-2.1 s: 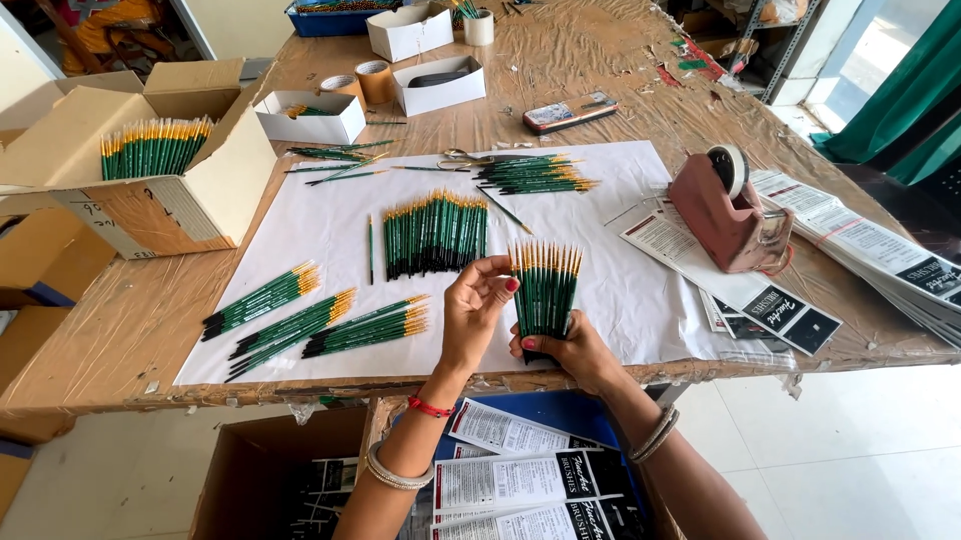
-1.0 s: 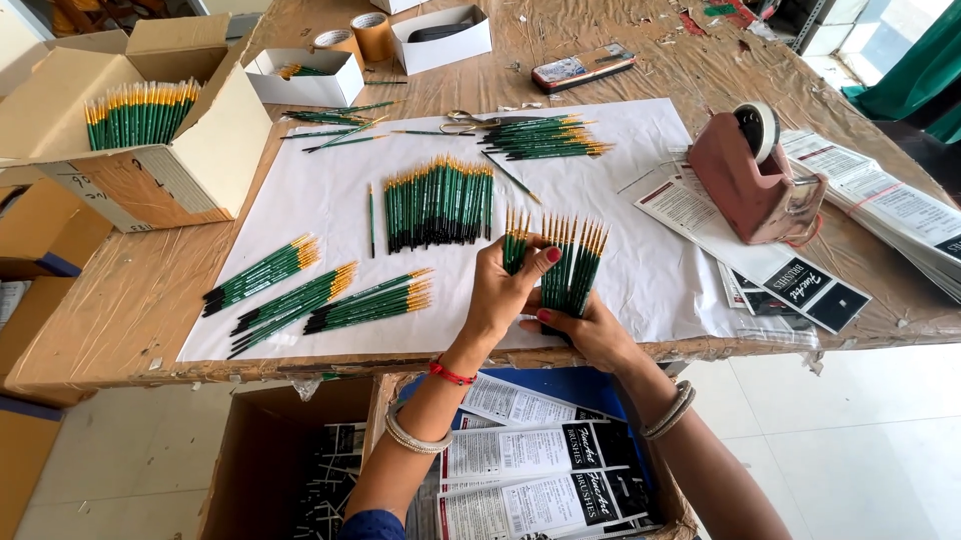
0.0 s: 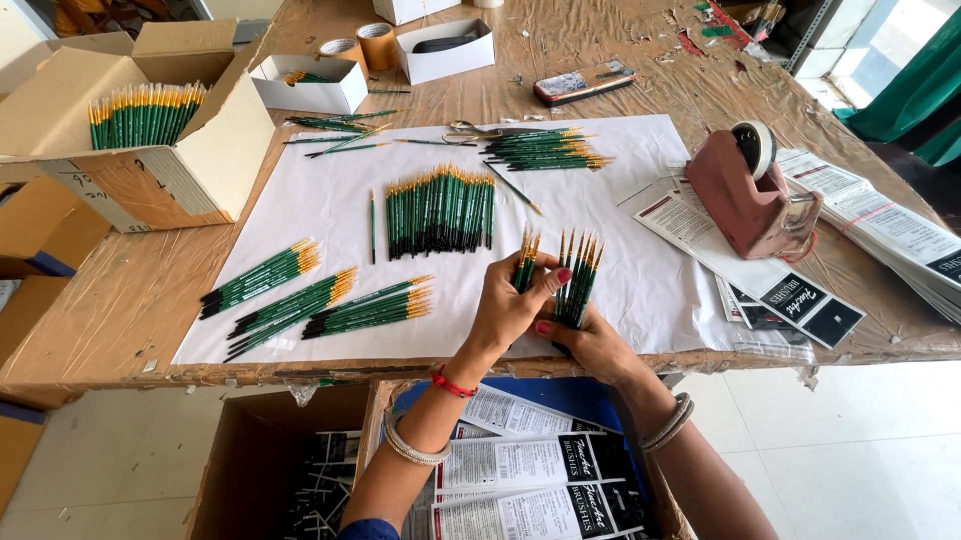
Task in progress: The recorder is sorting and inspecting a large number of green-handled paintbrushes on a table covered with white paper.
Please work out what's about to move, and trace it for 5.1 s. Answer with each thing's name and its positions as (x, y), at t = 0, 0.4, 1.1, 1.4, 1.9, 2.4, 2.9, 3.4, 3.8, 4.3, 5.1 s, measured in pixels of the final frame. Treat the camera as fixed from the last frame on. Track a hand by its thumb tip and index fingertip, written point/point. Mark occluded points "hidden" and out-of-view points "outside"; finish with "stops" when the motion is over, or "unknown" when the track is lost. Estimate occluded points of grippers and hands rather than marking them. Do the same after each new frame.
bunch of green paintbrushes: (550, 285) (530, 214) (521, 141) (498, 259) (507, 271) (488, 281) (456, 301) (451, 289) (447, 290) (448, 289) (452, 281)
bunch of green paintbrushes: hidden hidden hidden hidden hidden hidden hidden (494, 212) (521, 175) (585, 225) (566, 113)
left hand: (557, 267)/(554, 265) (554, 224)/(542, 214) (551, 139)/(543, 158) (522, 234)/(540, 249) (533, 251)/(540, 258) (520, 281)/(507, 293) (528, 331)/(480, 301) (505, 312)/(471, 297) (497, 310)/(466, 296) (487, 301)/(460, 292) (490, 303)/(465, 287)
right hand: (538, 327)/(523, 311) (542, 325)/(522, 324) (567, 300)/(550, 298) (542, 320)/(531, 311) (542, 320)/(527, 306) (576, 300)/(563, 296) (541, 211)/(535, 221) (481, 198)/(507, 198) (508, 172)/(526, 186) (565, 211)/(564, 224) (547, 109)/(542, 120)

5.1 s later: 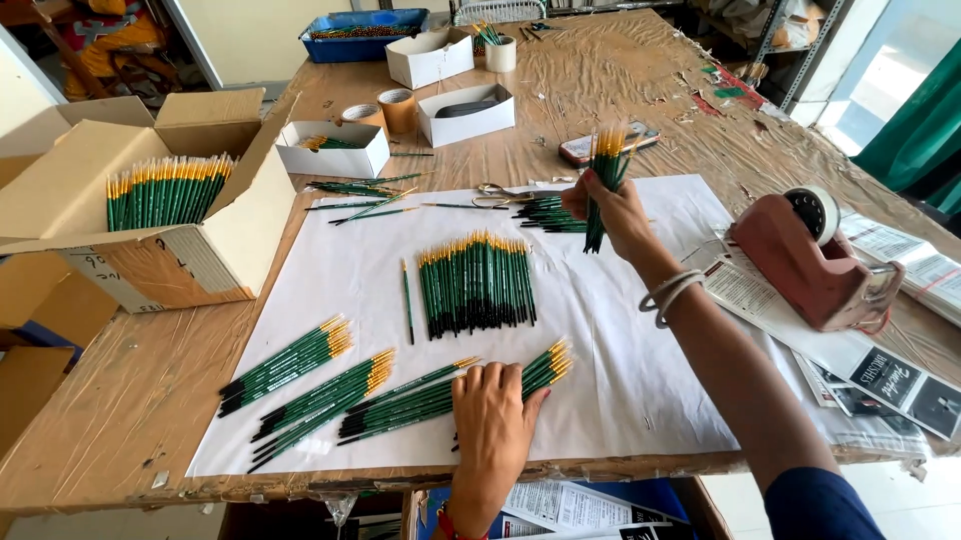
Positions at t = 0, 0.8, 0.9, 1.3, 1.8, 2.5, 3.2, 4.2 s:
bunch of green paintbrushes: (526, 382) (529, 426) stops
bunch of green paintbrushes: (604, 186) (632, 366) (624, 362) (619, 369) (617, 378) (623, 373) (637, 381) (618, 382)
left hand: (548, 391)/(518, 373) (623, 395)/(617, 364) (640, 400)/(633, 386) (654, 414)/(654, 396) (655, 425)/(671, 395) (599, 353)/(597, 342) (620, 346)/(613, 350) (609, 342)/(612, 348)
right hand: (585, 182)/(579, 192) (611, 405)/(595, 398) (603, 407)/(592, 401) (601, 417)/(591, 390) (597, 423)/(586, 414) (601, 424)/(589, 413) (605, 423)/(585, 403) (601, 422)/(583, 398)

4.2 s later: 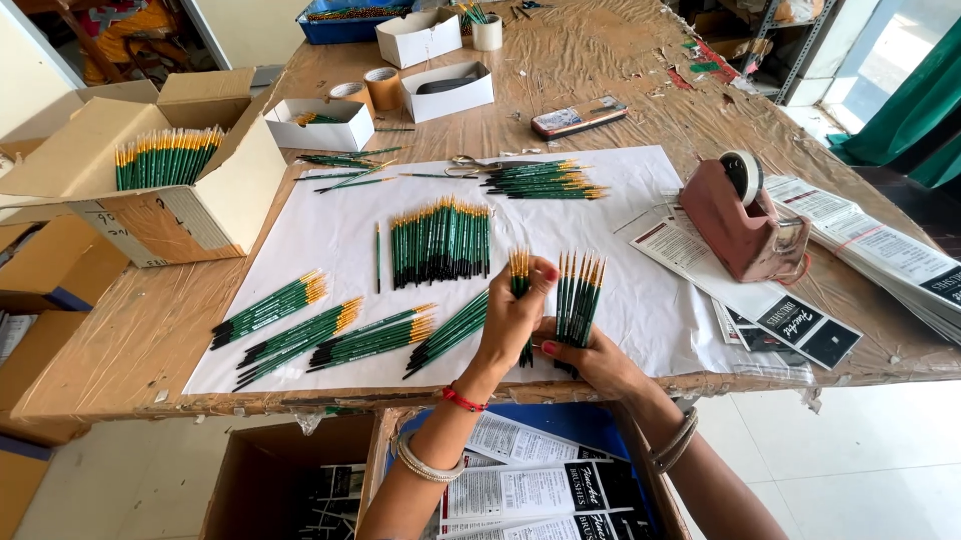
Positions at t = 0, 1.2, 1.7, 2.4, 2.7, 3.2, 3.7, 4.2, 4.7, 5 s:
bunch of green paintbrushes: (553, 307) (454, 311) (513, 328) (473, 285) (468, 278) (472, 273) (469, 324) stops
bunch of green paintbrushes: hidden hidden hidden (485, 233) (497, 225) (596, 213) (593, 303) (583, 302) (573, 307) (574, 306)
left hand: (538, 269)/(546, 277) (489, 298)/(506, 303) (565, 349)/(525, 339) (555, 334)/(523, 320) (550, 334)/(521, 320) (538, 320)/(515, 306) (550, 288)/(564, 290) (588, 328)/(590, 323) (595, 342)/(597, 326) (594, 343)/(599, 326)
right hand: (545, 347)/(533, 329) (555, 330)/(537, 318) (621, 284)/(604, 293) (482, 231)/(494, 230) (486, 219)/(500, 225) (564, 231)/(560, 220) (573, 333)/(561, 336) (569, 339)/(558, 336) (562, 355)/(553, 341) (563, 357)/(552, 338)

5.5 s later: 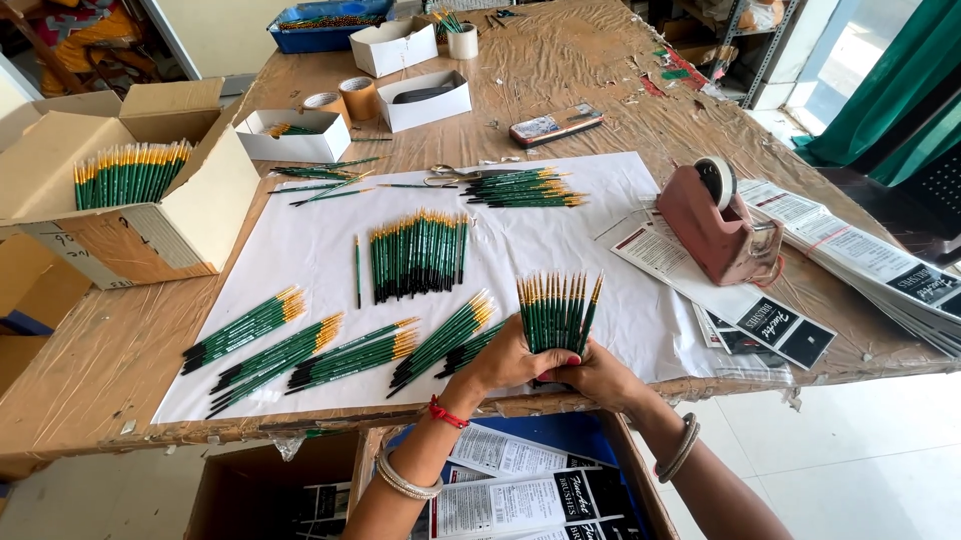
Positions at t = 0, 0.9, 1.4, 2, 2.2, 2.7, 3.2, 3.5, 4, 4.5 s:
left hand: (577, 360)/(579, 345) (565, 338)/(563, 320) (537, 299)/(532, 288) (538, 299)/(533, 294) (540, 302)/(533, 295) (553, 303)/(546, 304) (523, 291)/(529, 296) (552, 302)/(550, 302) (550, 302)/(548, 297) (562, 313)/(562, 305)

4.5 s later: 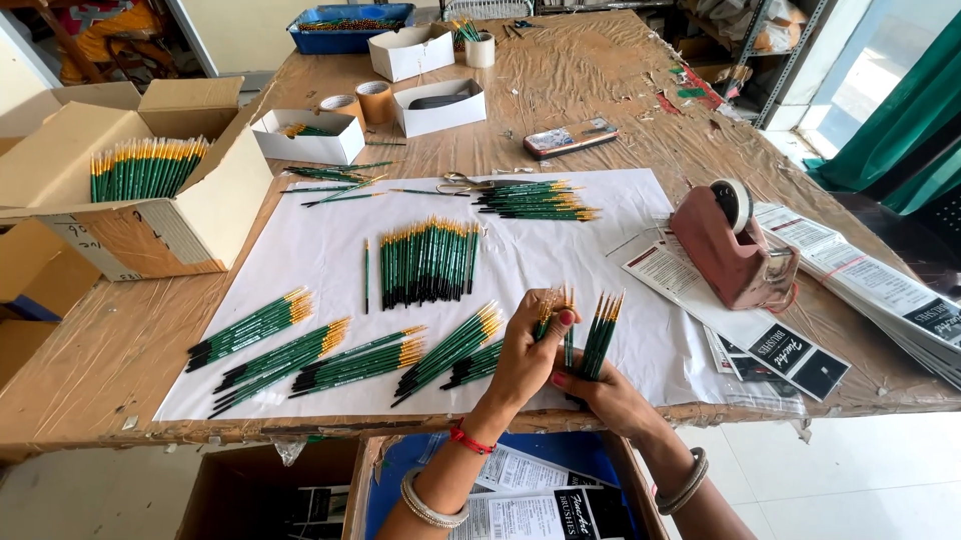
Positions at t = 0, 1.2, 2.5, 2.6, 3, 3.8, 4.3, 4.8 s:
bunch of green paintbrushes: (556, 333) (592, 342) (559, 353) stops
bunch of green paintbrushes: hidden hidden (534, 317) (503, 341) (492, 335) (485, 338) stops
left hand: (576, 320)/(575, 313) (608, 369)/(582, 342) (401, 331)/(401, 346) (400, 332)/(402, 345) (489, 342)/(500, 326) (504, 376)/(504, 360) (496, 373)/(497, 365) (504, 387)/(501, 365)
right hand: (558, 376)/(544, 359) (550, 234)/(546, 248) (481, 333)/(473, 330) (481, 358)/(473, 355) (485, 372)/(481, 373) (483, 381)/(476, 366) (476, 382)/(470, 372) (474, 387)/(467, 384)

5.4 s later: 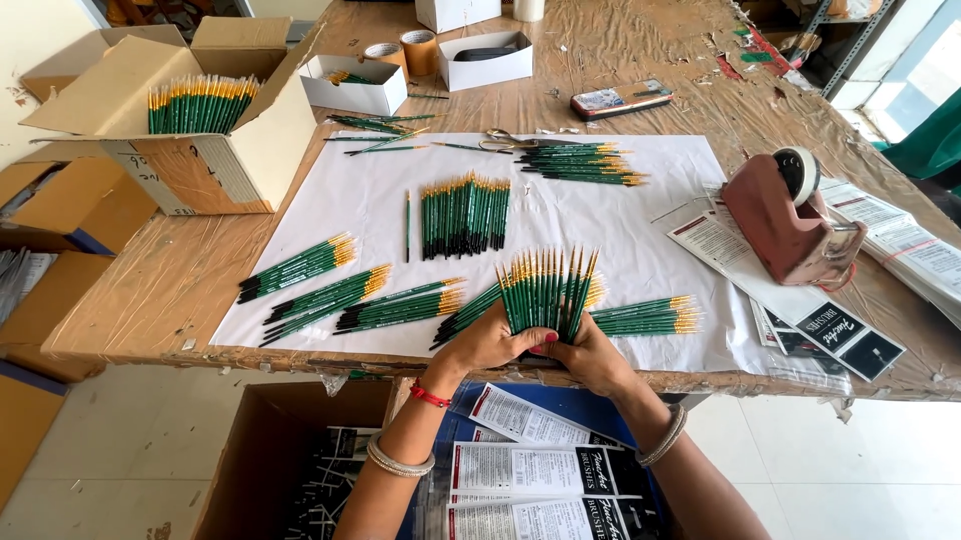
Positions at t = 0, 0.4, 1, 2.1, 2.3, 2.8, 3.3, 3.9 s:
bunch of green paintbrushes: (544, 300) (545, 301) (544, 300) (543, 299) (538, 296) (532, 297) (522, 308) (644, 239)
small bunch of green paintbrushes: hidden hidden hidden hidden hidden hidden (689, 294) (839, 274)
left hand: (554, 334)/(556, 322) (558, 338)/(561, 317) (517, 287)/(515, 280) (520, 271)/(528, 276) (542, 277)/(540, 275) (549, 283)/(545, 281) (545, 303)/(527, 336) (649, 261)/(627, 230)
right hand: (533, 344)/(526, 328) (529, 346)/(524, 331) (522, 348)/(518, 335) (532, 342)/(520, 326) (532, 339)/(524, 327) (532, 340)/(521, 329) (655, 290)/(625, 297) (801, 281)/(763, 305)

